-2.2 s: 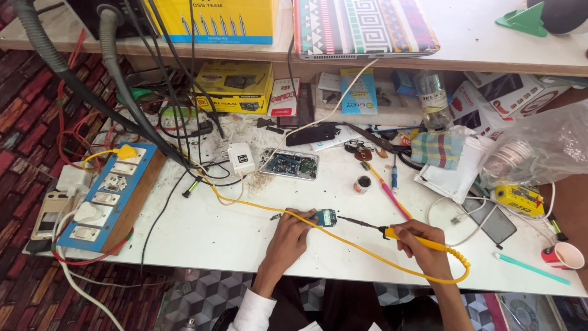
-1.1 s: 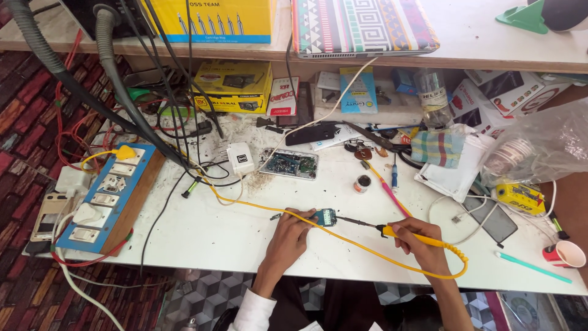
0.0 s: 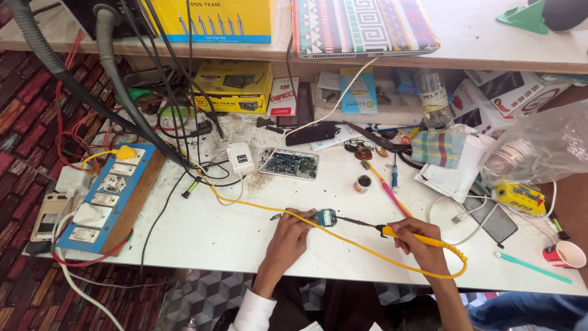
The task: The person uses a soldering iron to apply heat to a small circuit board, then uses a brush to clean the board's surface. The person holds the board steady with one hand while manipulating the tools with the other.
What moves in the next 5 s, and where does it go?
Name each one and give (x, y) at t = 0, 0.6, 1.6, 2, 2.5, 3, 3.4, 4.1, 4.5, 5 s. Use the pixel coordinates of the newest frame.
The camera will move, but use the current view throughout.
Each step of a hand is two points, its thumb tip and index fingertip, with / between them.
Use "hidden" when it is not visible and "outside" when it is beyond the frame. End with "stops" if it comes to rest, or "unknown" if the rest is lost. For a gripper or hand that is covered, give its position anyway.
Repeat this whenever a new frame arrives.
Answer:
yellow soldering iron: (388, 231) (389, 230) (389, 230) (389, 230) (390, 230) (394, 217) (351, 179) stops
right hand: (397, 228)/(390, 229) (398, 228)/(391, 230) (400, 228)/(391, 228) (399, 228)/(391, 228) (401, 227)/(392, 229) (404, 215)/(396, 216) (354, 176)/(349, 178) stops

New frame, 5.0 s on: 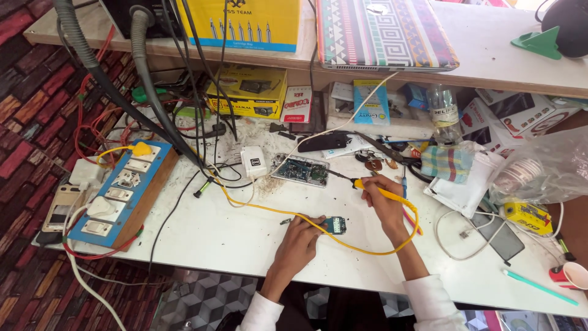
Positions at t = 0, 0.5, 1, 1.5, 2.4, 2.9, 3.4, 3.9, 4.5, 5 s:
yellow soldering iron: (362, 185) (398, 233) (400, 246) stops
right hand: (366, 181)/(361, 183) (409, 231)/(399, 231) (409, 243)/(400, 243) stops

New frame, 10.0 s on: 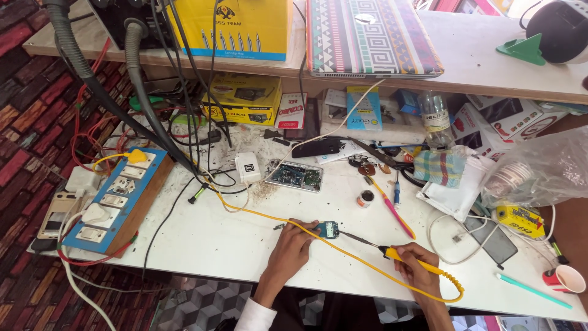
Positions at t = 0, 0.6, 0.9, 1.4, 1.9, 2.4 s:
yellow soldering iron: (391, 253) (392, 251) (392, 252) (407, 242) (376, 63) outside
right hand: (399, 248)/(392, 252) (400, 248)/(392, 249) (401, 249)/(392, 250) (416, 242)/(410, 241) (381, 57)/(383, 69) outside

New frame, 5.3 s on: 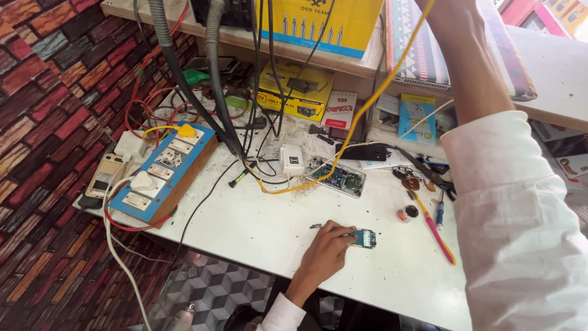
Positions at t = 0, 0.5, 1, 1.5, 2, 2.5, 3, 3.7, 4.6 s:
pink and yellow toothbrush: (431, 224) (431, 224) (431, 224) (431, 224) (429, 222) (402, 273) (392, 265) (378, 254) (394, 271)
small blue screwdriver: (440, 210) (440, 210) (440, 210) (440, 210) (440, 210) (440, 214) (426, 211) stops

